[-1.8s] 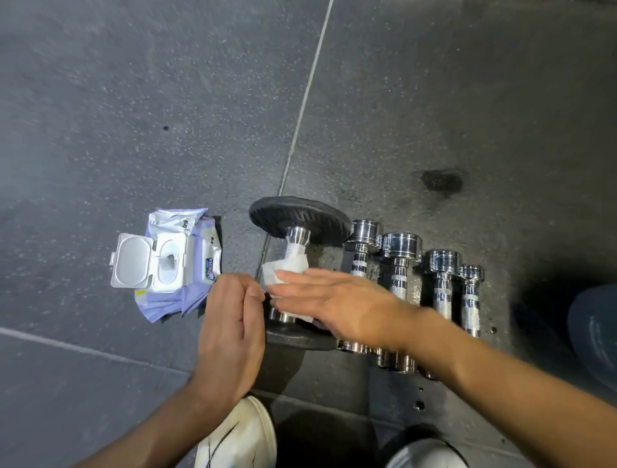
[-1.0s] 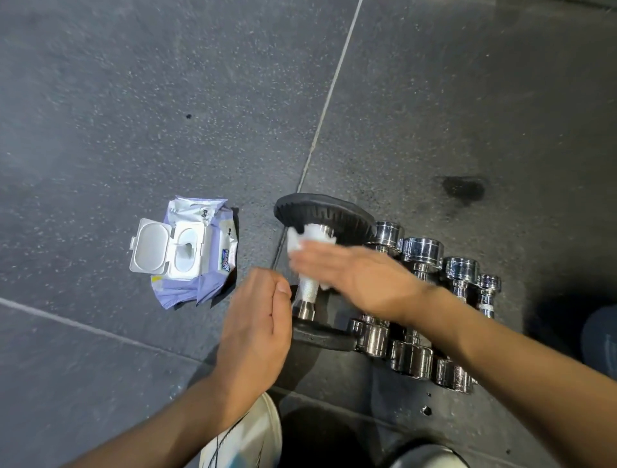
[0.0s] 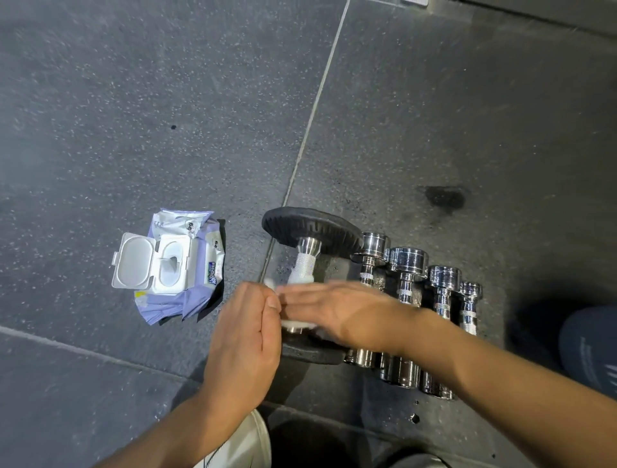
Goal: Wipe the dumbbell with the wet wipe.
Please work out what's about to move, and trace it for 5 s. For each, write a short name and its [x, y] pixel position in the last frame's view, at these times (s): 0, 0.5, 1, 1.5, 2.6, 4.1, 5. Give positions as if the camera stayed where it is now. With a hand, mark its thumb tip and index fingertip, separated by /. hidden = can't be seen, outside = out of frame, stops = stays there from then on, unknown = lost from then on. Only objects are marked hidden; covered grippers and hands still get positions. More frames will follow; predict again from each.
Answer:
white wet wipe: [289, 304] [293, 276] [288, 283] hidden hidden [301, 270] [278, 298]
left hand: [268, 297]/[276, 311] [271, 298]/[279, 315] [297, 377]/[300, 352] unknown
right hand: [325, 315]/[266, 302] [314, 314]/[275, 298] [309, 322]/[278, 298] unknown

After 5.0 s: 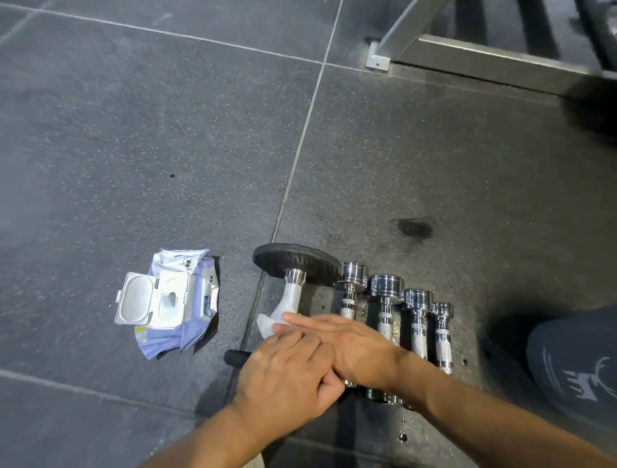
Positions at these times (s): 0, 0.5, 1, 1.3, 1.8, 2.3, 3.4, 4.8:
white wet wipe: [269, 325] [307, 298] [293, 292] [297, 306] [303, 325] [269, 337] [298, 285] [295, 294]
right hand: [313, 354]/[280, 327] [314, 304]/[299, 302] [309, 285]/[297, 287] [305, 291]/[285, 307] [296, 317]/[300, 330] [281, 309]/[296, 347] [311, 296]/[304, 294] [307, 299]/[305, 303]

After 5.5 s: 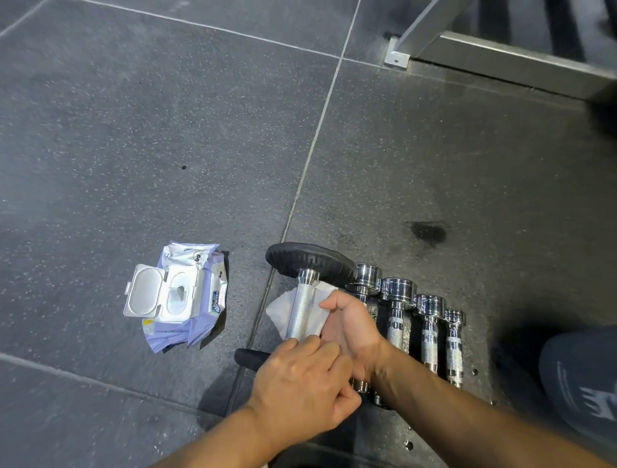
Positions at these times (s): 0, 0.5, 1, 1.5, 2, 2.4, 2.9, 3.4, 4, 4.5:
white wet wipe: [300, 309] [299, 301] [286, 327] [302, 307] [299, 303] [297, 305] [297, 299] [343, 324] [379, 279] [346, 317]
left hand: [342, 376]/[332, 375] [341, 379]/[332, 379] [341, 379]/[331, 378] [340, 379]/[331, 379] [339, 380]/[334, 378] [338, 382]/[333, 380] [337, 380]/[331, 380] [332, 368]/[323, 376] [327, 363]/[318, 373] [326, 360]/[317, 370]
right hand: [317, 305]/[291, 303] [310, 288]/[283, 300] [308, 298]/[281, 315] [322, 269]/[286, 294] [305, 312]/[284, 314] [306, 303]/[287, 305] [299, 316]/[288, 318] [352, 305]/[343, 307] [358, 298]/[356, 269] [341, 344]/[334, 342]

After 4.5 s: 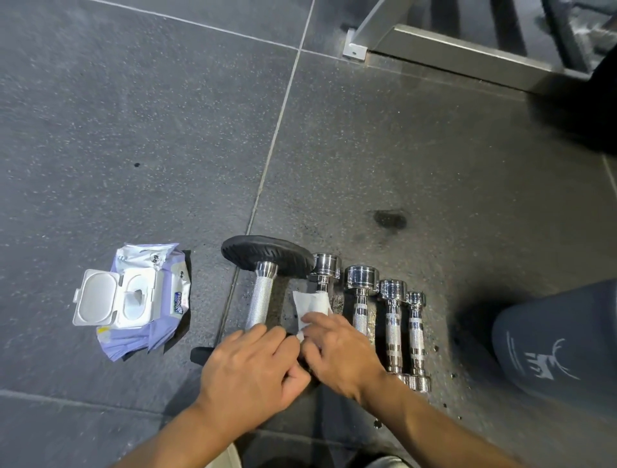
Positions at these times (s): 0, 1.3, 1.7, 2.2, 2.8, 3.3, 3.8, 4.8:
white wet wipe: [310, 307] [314, 320] [311, 313] [308, 314] [314, 299] [316, 310] [314, 308] [313, 306]
left hand: [288, 350]/[280, 361] [284, 348]/[275, 361] [283, 347]/[274, 360] [283, 348]/[274, 361] [305, 389]/[284, 356] [292, 392]/[279, 374] [293, 395]/[278, 377] [292, 361]/[311, 339]
right hand: [306, 334]/[300, 333] [315, 331]/[303, 341] [325, 308]/[314, 305] [316, 304]/[333, 296] [318, 292]/[329, 293] [311, 307]/[329, 314] [309, 310]/[323, 311] [305, 305]/[317, 311]

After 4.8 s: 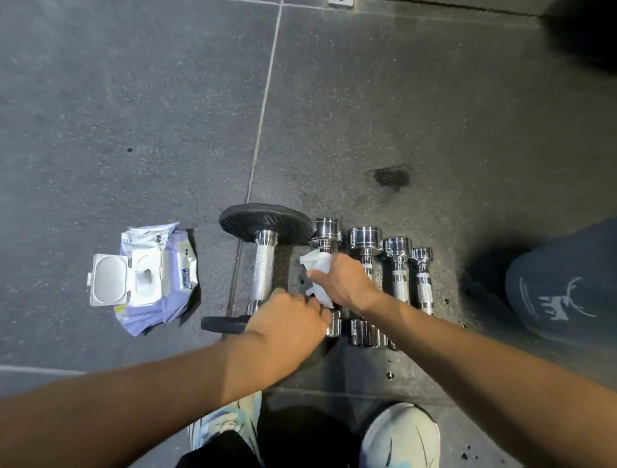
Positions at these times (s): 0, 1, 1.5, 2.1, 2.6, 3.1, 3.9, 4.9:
white wet wipe: [317, 271] [319, 271] [322, 264] [321, 266] [314, 269] [313, 257] [320, 272] [326, 274]
left hand: [298, 324]/[315, 302] [310, 320]/[311, 304] [311, 318]/[310, 307] [310, 315]/[313, 301] [309, 314]/[312, 301] [307, 315]/[310, 304] [313, 316]/[313, 299] [303, 328]/[299, 316]
right hand: [309, 271]/[322, 276] [309, 270]/[315, 272] [313, 263]/[316, 271] [337, 267]/[337, 252] [348, 293]/[311, 280] [339, 274]/[305, 262] [335, 286]/[305, 285] [334, 299]/[310, 299]

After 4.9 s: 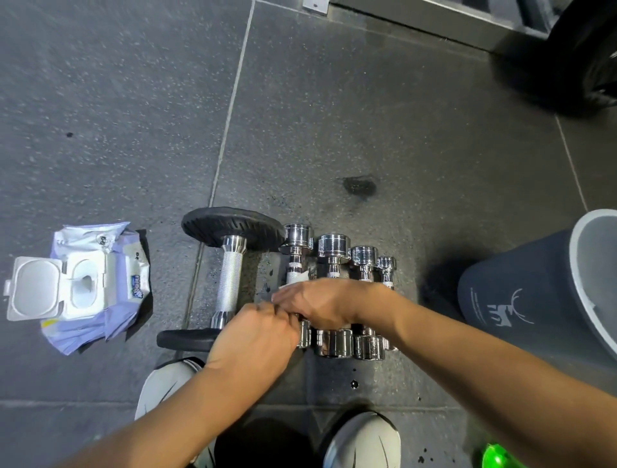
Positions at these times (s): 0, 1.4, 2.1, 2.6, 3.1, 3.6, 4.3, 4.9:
white wet wipe: [293, 281] [285, 269] [285, 260] [302, 268] [303, 283] [300, 300] [296, 284] [289, 289]
left hand: [269, 339]/[264, 326] [277, 322]/[280, 309] [274, 323]/[279, 309] stops
right hand: [301, 308]/[276, 307] [304, 296]/[286, 279] [303, 275]/[289, 263] [311, 281]/[298, 277] [309, 296]/[306, 295] [315, 311]/[300, 303] [302, 287]/[306, 295] [292, 280]/[302, 289]

